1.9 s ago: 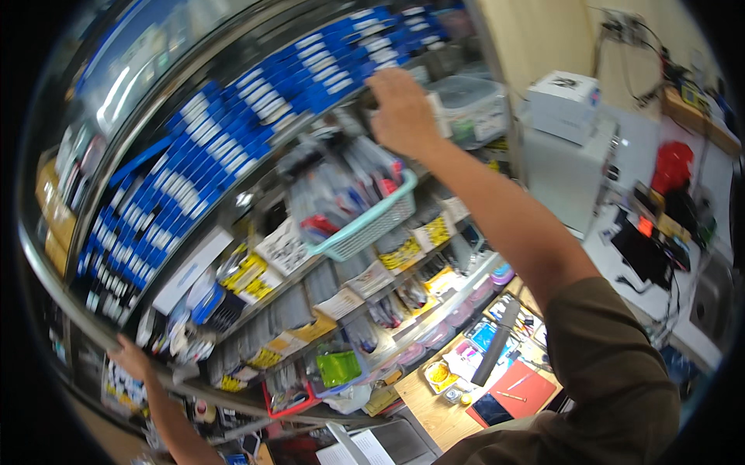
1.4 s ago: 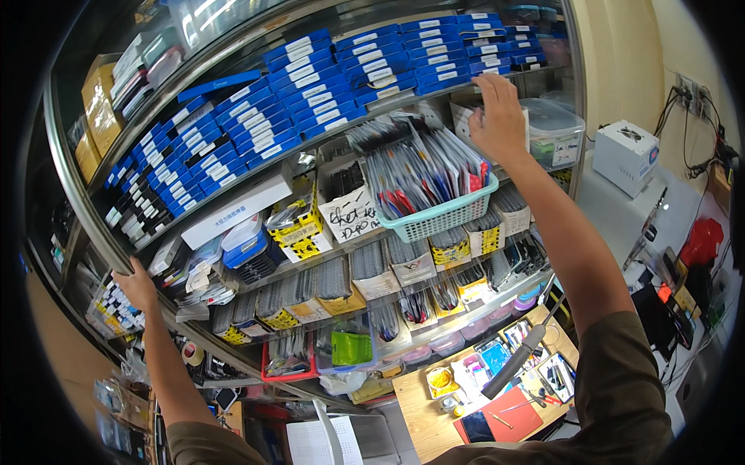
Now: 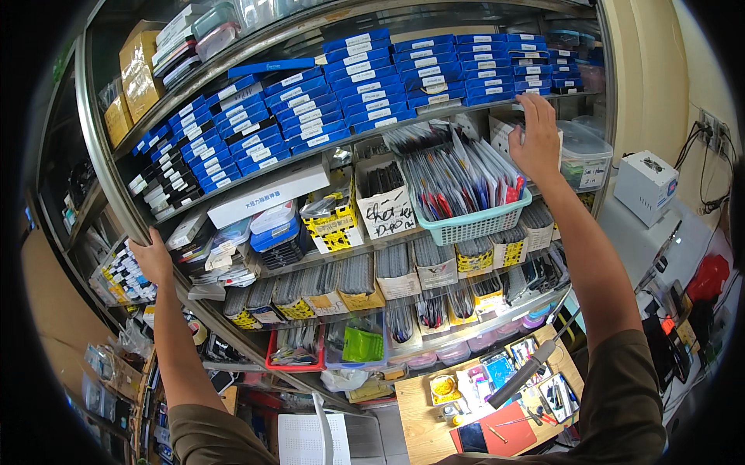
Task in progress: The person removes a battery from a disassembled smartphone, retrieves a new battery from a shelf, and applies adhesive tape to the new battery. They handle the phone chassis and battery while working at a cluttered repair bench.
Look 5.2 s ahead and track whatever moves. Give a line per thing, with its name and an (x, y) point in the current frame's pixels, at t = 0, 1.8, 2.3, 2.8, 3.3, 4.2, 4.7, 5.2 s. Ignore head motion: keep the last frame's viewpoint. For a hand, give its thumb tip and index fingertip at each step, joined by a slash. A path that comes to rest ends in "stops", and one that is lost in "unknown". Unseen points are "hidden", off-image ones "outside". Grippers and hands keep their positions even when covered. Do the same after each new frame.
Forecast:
left hand: (150, 226)/(130, 235) (149, 227)/(130, 236) (151, 227)/(131, 236) (154, 224)/(134, 234) (159, 222)/(137, 232) (173, 224)/(145, 228) (171, 225)/(143, 229) (179, 226)/(147, 225)
right hand: (522, 128)/(520, 98) (522, 128)/(521, 98) (523, 128)/(523, 97) (526, 132)/(523, 93) (589, 196)/(589, 174) outside outside outside

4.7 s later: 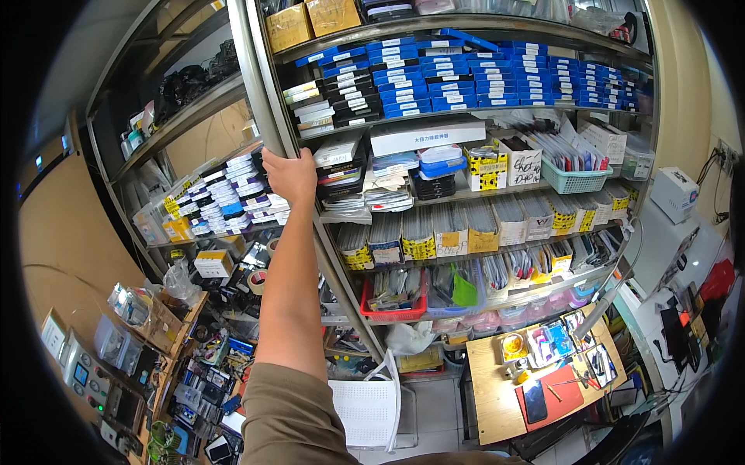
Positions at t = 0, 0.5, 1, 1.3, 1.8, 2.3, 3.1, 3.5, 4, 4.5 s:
left hand: (302, 150)/(263, 149) (311, 153)/(269, 147) (309, 154)/(267, 145) (294, 156)/(260, 151) (279, 154)/(251, 149) stops
right hand: (595, 464)/outside (542, 445)/(551, 442) (436, 422)/(438, 409) (427, 419)/(429, 410) (406, 408)/(410, 402) (412, 415)/(416, 413) (422, 414)/(424, 409) (426, 415)/(427, 409) (432, 417)/(433, 411) (433, 418)/(434, 413)

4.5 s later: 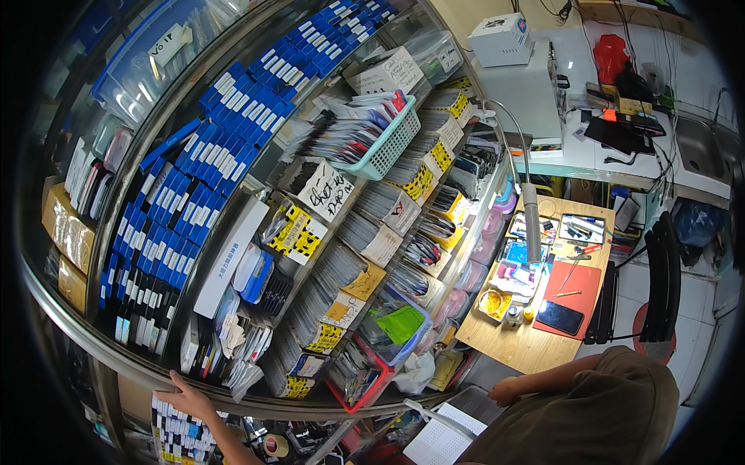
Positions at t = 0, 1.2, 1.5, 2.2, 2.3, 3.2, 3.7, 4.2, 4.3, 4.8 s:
left hand: (167, 372)/(152, 382) (169, 372)/(154, 382) (172, 372)/(154, 383) (174, 369)/(154, 382) (171, 377)/(148, 384) (128, 295)/(115, 284) (129, 295)/(118, 278) (128, 293)/(119, 285) (119, 294)/(111, 291) (118, 295)/(109, 299)
right hand: (498, 406)/(496, 401) (505, 403)/(503, 399) (508, 404)/(505, 398) (482, 387)/(479, 379) (453, 364)/(449, 362) (143, 279)/(122, 268) (144, 281)/(124, 272) (144, 277)/(126, 272) (145, 279)/(123, 278) (132, 275)/(118, 269)

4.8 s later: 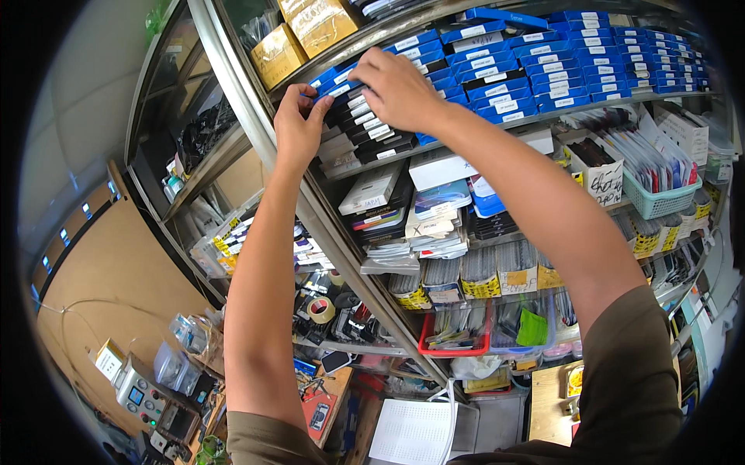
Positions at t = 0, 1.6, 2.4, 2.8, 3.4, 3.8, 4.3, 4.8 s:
blue battery box: (334, 93) (289, 393) outside outside hidden hidden hidden hidden
left hand: (329, 98)/(314, 95) (264, 417)/(263, 409) outside outside unknown
right hand: (367, 93)/(355, 76) (343, 223)/(324, 208) outside outside unknown

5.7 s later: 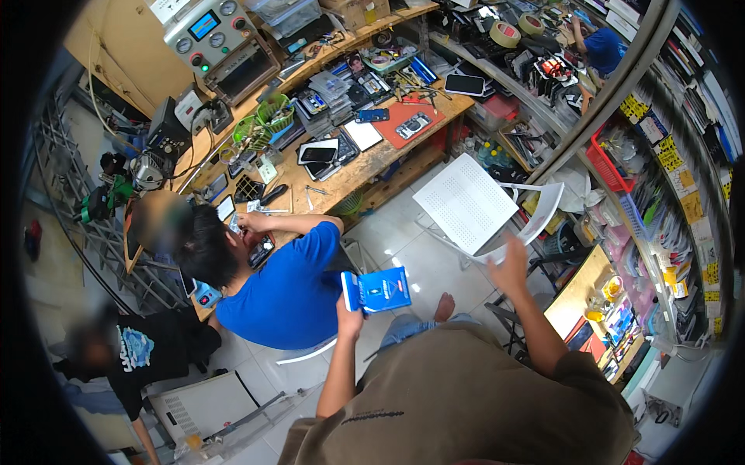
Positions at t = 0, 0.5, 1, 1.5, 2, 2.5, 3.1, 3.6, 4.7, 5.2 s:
blue battery box: (378, 291) (403, 262) (379, 232) (378, 247) (429, 225) (448, 227) (425, 195) (430, 187) (433, 203) (434, 202)
white folding chair: (473, 209) (471, 206) (480, 215) (481, 186) hidden hidden hidden hidden hidden hidden
left hand: (358, 301)/(362, 294) (386, 264)/(392, 265) (366, 239)/(375, 243) (375, 258)/(375, 260) (432, 237)/(434, 241) (451, 236)/(442, 237) (413, 201)/(405, 199) (419, 193)/(406, 191) (418, 206)/(418, 204) (418, 215)/(416, 213)
right hand: (489, 264)/(505, 239) (528, 245)/(531, 245) (560, 256)/(570, 256) (441, 177)/(445, 174) (472, 146)/(481, 150) (439, 198)/(443, 205) (435, 183)/(430, 187) (437, 173)/(435, 173) (439, 186)/(432, 183) (440, 184)/(434, 183)

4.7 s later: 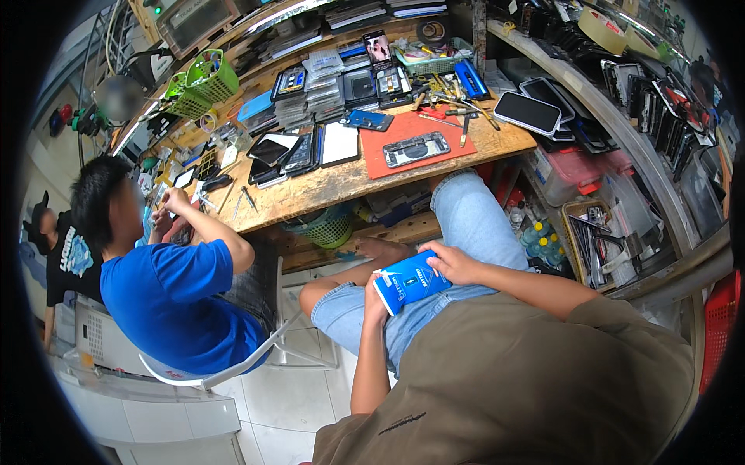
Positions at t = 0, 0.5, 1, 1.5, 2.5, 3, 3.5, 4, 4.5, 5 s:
blue battery box: (412, 281) (410, 282) (429, 272) (428, 265) (385, 267) hidden hidden hidden hidden hidden
black phone battery: hidden hidden (398, 302) (365, 305) (328, 305) (353, 309) (361, 297) (330, 307) (325, 297) (359, 283)
clear plastic sleeve: hidden hidden hidden (370, 309) (331, 303) (358, 313) (374, 300) (387, 276) hidden hidden
left hand: (391, 277)/(392, 274) (378, 290)/(378, 286) (413, 298)/(400, 288) (362, 307)/(358, 308) (334, 319)/(325, 317) (356, 323)/(350, 324) (342, 324)/(321, 310) (326, 322)/(326, 315) (333, 313)/(320, 302) (351, 305)/(346, 294)
right hand: (429, 260)/(421, 252) (430, 258)/(421, 253) (448, 240)/(441, 233) (449, 235)/(442, 229) (406, 253)/(404, 252) (350, 263)/(350, 275) (375, 279)/(367, 268) (392, 260)/(389, 266) (342, 216)/(343, 217) (375, 265)/(374, 266)

